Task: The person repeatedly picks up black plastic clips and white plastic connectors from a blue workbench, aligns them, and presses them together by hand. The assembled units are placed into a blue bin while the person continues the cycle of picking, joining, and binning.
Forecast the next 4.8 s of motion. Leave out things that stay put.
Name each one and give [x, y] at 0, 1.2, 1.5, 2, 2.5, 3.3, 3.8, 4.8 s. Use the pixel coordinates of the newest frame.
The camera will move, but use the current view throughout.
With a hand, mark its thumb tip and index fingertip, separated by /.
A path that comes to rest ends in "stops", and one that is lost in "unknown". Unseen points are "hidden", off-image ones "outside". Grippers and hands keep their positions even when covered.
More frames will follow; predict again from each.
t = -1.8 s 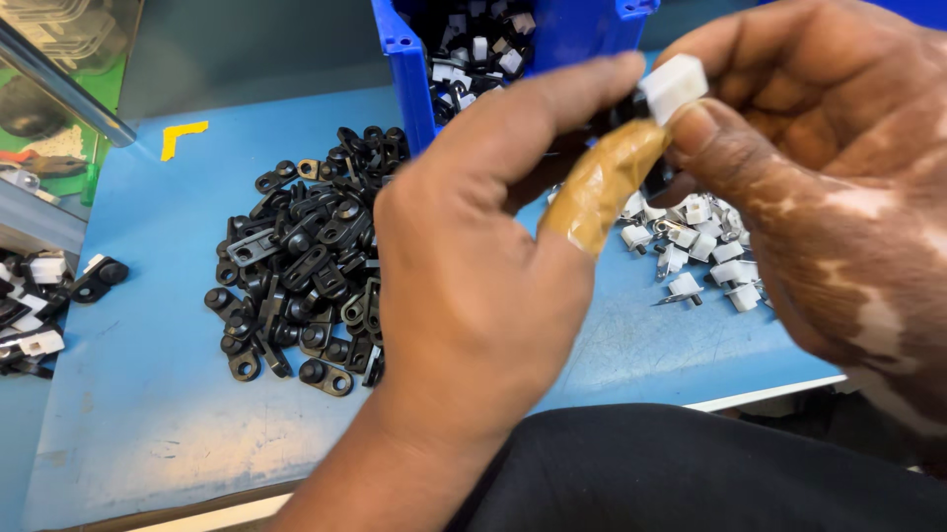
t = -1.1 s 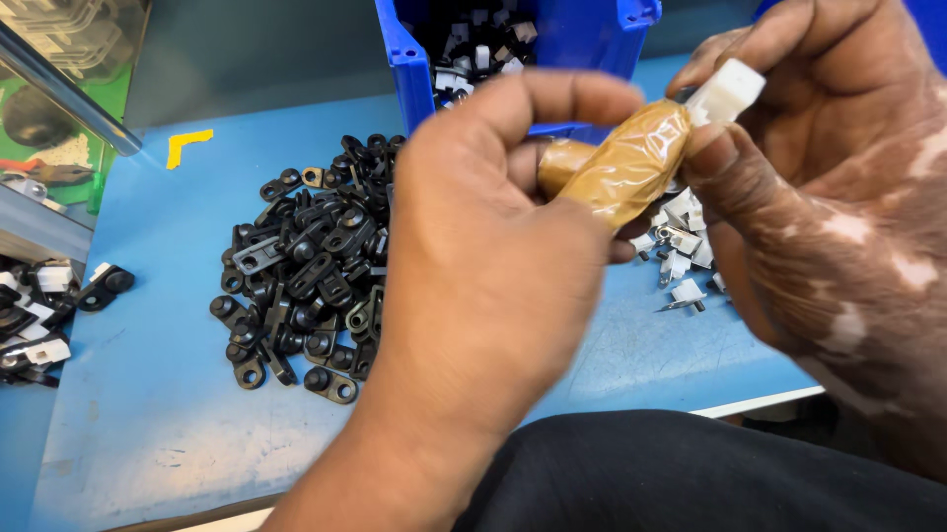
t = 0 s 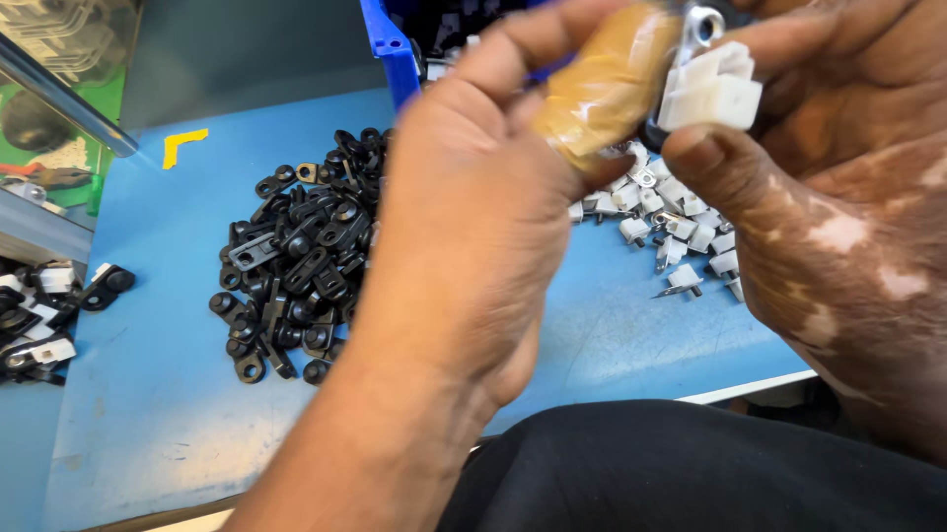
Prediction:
black plastic clip: hidden [529, 266] [529, 271] [501, 294] [537, 269] [584, 227] [641, 223] [632, 222]
white plastic connector: hidden hidden hidden hidden [525, 225] [615, 170] [635, 163] [672, 149]
left hand: [656, 83]/[650, 15] [492, 282]/[507, 257] [508, 278]/[516, 263] [477, 288]/[487, 259] [505, 251]/[515, 229] [535, 208]/[571, 200] [609, 158]/[618, 146] [613, 149]/[617, 67]
right hand: [679, 158]/[717, 60] [563, 267]/[557, 224] [586, 171]/[616, 135] [514, 218]/[522, 162] [544, 235]/[543, 252] [623, 183]/[620, 152] [642, 181]/[632, 139] [656, 172]/[682, 107]

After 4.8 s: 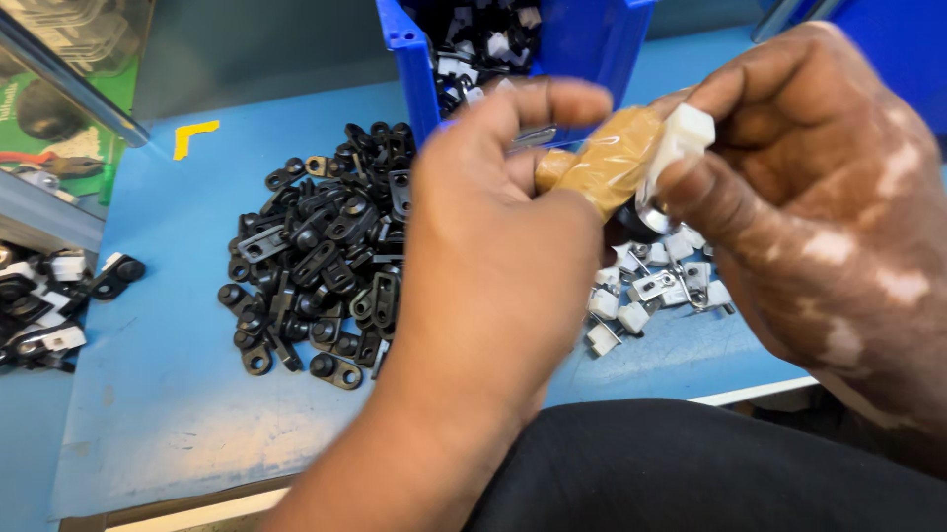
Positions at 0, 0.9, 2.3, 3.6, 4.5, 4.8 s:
black plastic clip: [639, 217] hidden [617, 336] hidden hidden hidden
white plastic connector: [682, 140] [769, 86] [642, 334] hidden hidden hidden
black plastic clip: hidden hidden hidden [498, 253] [555, 94] [569, 197]
white plastic connector: hidden hidden hidden [568, 209] [606, 68] [603, 123]
left hand: [621, 140]/[626, 53] [629, 118]/[619, 54] [520, 300]/[539, 257] [452, 239]/[481, 248] [592, 136]/[565, 37] [539, 177]/[522, 119]
right hand: [665, 165]/[693, 97] [697, 54]/[699, 87] [625, 341]/[624, 296] [562, 229]/[556, 195] [596, 98]/[591, 43] [603, 174]/[627, 79]

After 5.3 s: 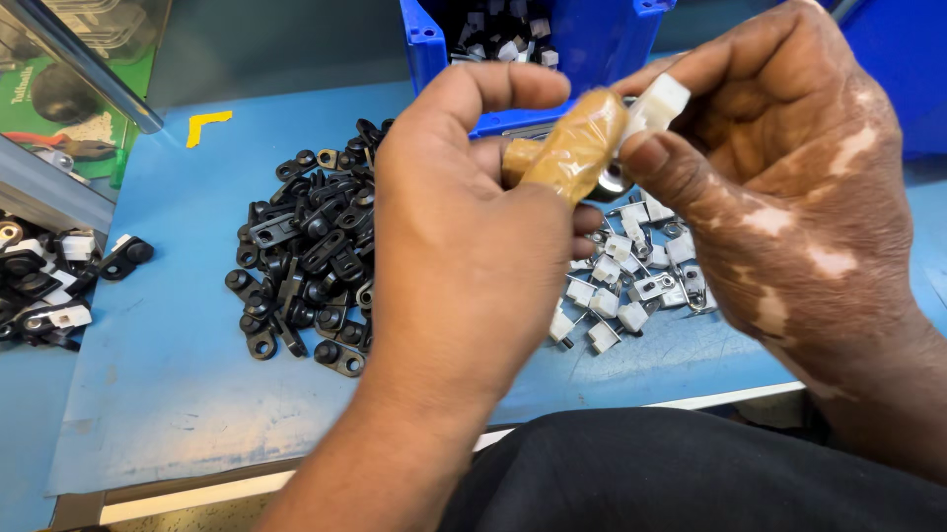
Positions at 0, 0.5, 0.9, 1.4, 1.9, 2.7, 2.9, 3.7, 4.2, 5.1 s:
black plastic clip: [607, 183] [608, 158] [609, 135] [611, 102] [574, 241] hidden hidden hidden hidden hidden
white plastic connector: [656, 108] [734, 49] [641, 118] [635, 134] [599, 231] hidden hidden hidden hidden hidden
black plastic clip: hidden hidden hidden hidden hidden [503, 232] [560, 197] [589, 183] [613, 148] [642, 52]
white plastic connector: hidden hidden hidden hidden hidden [563, 187] [593, 151] [635, 103] [665, 79] [729, 74]
left hand: [570, 174]/[556, 117] [620, 62]/outside [606, 35]/[568, 2] [594, 61]/[599, 25] [528, 240]/[527, 177] [492, 219]/[511, 192] [521, 179]/[546, 175] [564, 147]/[565, 99] [560, 161]/[547, 95] [647, 78]/outside
right hand: [633, 144]/[685, 80] [663, 59]/[675, 63] [610, 151]/[624, 98] [609, 187]/[671, 98] [580, 253]/[587, 185] [565, 218]/[556, 183] [597, 184]/[602, 129] [613, 153]/[654, 69] [619, 73]/[664, 23] [688, 102]/[710, 55]

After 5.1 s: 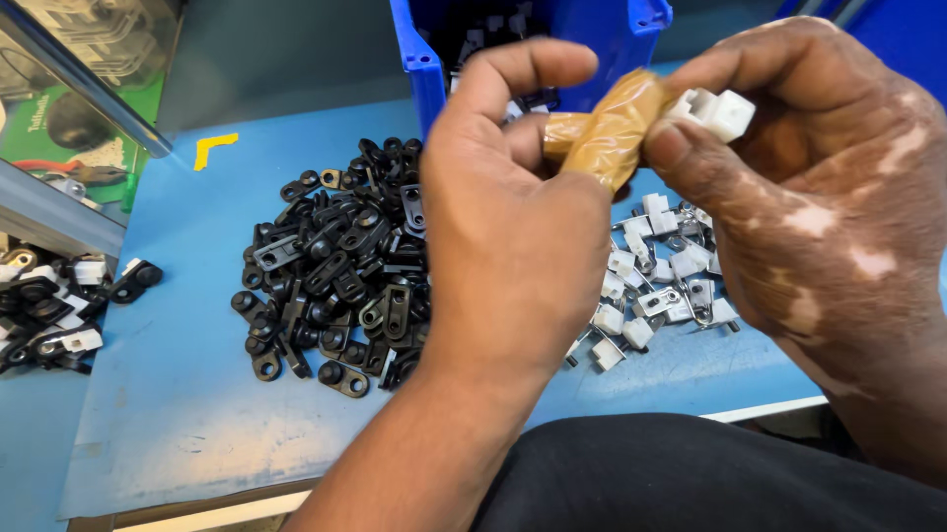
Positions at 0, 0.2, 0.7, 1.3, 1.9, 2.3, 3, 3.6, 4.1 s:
black plastic clip: [625, 92] [631, 70] [645, 127] [582, 322] hidden hidden hidden hidden hidden
white plastic connector: [713, 114] [692, 109] [664, 165] [600, 325] hidden hidden hidden hidden hidden
black plastic clip: hidden hidden hidden hidden [441, 252] [538, 251] [579, 207] [589, 223] [611, 160]
white plastic connector: hidden hidden hidden hidden [541, 240] [551, 214] [595, 170] [632, 148] [683, 116]
left hand: [630, 119]/[588, 36] [588, 174]/[567, 93] [581, 181]/[596, 88] [478, 295]/[469, 273] [435, 227]/[433, 204] [506, 248]/[522, 215] [546, 172]/[570, 177] [579, 142]/[566, 107] [561, 185]/[550, 142]
right hand: [672, 141]/[694, 94] [672, 150]/[685, 97] [642, 218]/[707, 150] [621, 323]/[619, 287] [554, 254]/[549, 239] [552, 230]/[555, 202] [601, 192]/[595, 147] [591, 177]/[633, 106] [650, 159]/[675, 135]

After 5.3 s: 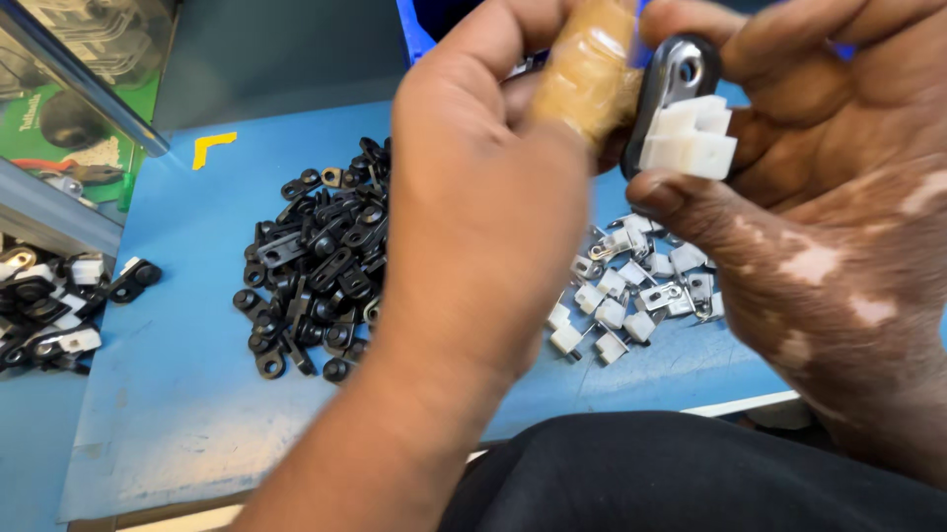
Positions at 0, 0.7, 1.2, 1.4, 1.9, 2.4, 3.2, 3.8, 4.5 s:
black plastic clip: [661, 92] [670, 150] [619, 187] [608, 196] hidden hidden hidden hidden hidden
white plastic connector: [690, 137] [683, 182] [643, 195] [633, 198] hidden hidden hidden hidden hidden
black plastic clip: hidden hidden hidden hidden [464, 233] [558, 230] [589, 165] [599, 194] hidden
white plastic connector: hidden hidden hidden hidden [575, 248] [590, 192] [637, 160] [628, 146] [723, 122]
left hand: [607, 109]/[620, 42] [620, 157]/[617, 114] [597, 237]/[579, 172] [498, 270]/[488, 255] [449, 227]/[455, 196] [539, 195]/[557, 206] [546, 152]/[594, 174] [568, 177]/[555, 139] [669, 123]/[662, 52]
right hand: [612, 182]/[720, 28] [637, 241]/[754, 100] [584, 271]/[600, 142] [621, 262]/[601, 179] [584, 264]/[574, 245] [625, 184]/[613, 174] [642, 170]/[665, 117] [631, 183]/[645, 109] [662, 179]/[710, 107]

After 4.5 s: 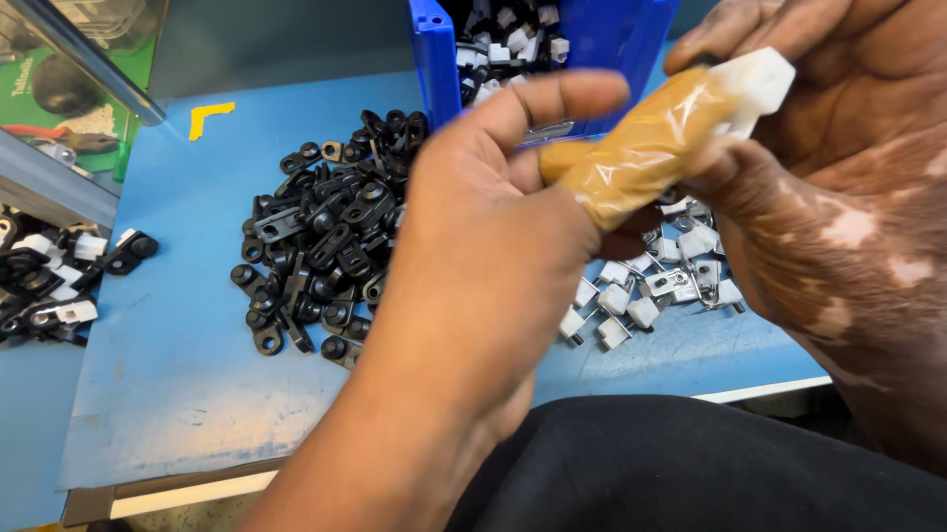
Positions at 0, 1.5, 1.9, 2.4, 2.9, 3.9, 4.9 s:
black plastic clip: hidden [672, 111] [628, 190] hidden hidden hidden hidden
white plastic connector: [749, 86] [699, 132] [660, 196] hidden hidden hidden hidden
black plastic clip: hidden hidden hidden hidden [532, 219] [662, 170] [653, 50]
white plastic connector: hidden hidden hidden hidden [610, 193] [661, 88] [696, 29]
left hand: [688, 88]/[683, 8] [624, 127]/[618, 69] [582, 142]/[593, 152] [491, 249]/[488, 226] [508, 237]/[526, 206] [616, 146]/[605, 101] [654, 91]/[641, 10]
right hand: [677, 150]/[734, 71] [689, 207]/[757, 137] [647, 229]/[656, 155] [583, 268]/[588, 238] [612, 197]/[612, 166] [658, 112]/[653, 63] [708, 60]/[701, 12]

